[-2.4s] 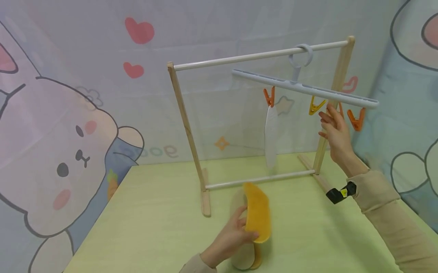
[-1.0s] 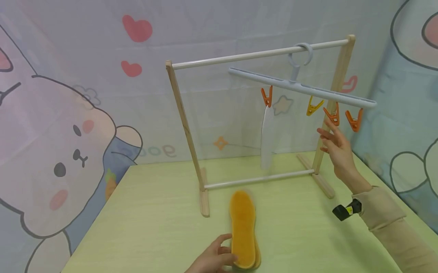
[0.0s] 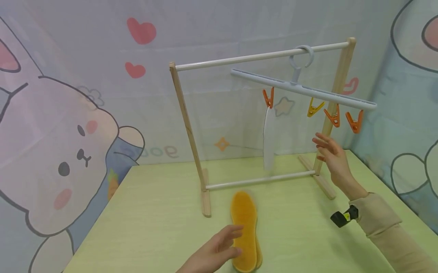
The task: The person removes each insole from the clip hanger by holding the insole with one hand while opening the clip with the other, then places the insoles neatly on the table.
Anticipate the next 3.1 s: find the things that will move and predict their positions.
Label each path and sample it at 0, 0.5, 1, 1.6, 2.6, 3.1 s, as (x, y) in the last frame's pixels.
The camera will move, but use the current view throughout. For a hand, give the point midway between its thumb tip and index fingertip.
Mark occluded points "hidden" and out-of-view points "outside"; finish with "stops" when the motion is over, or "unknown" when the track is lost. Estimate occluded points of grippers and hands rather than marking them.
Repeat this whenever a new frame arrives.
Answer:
left hand: (241, 230) (244, 210) (247, 192) (246, 177) stops
right hand: (309, 139) (303, 140) (293, 136) (281, 126) (272, 104) (266, 98)

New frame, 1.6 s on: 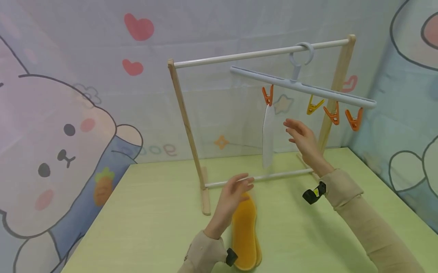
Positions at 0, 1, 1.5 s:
right hand: (281, 124) (272, 102) (265, 95)

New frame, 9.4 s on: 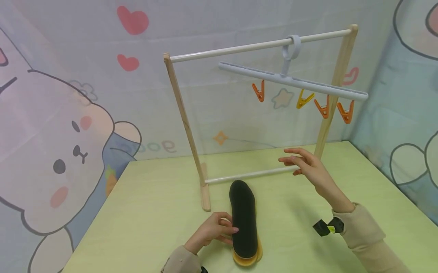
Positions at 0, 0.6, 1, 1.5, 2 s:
left hand: (235, 221) (233, 222) (231, 221) (228, 215) (222, 207)
right hand: (280, 153) (282, 159) (284, 162) (286, 167) (288, 171)

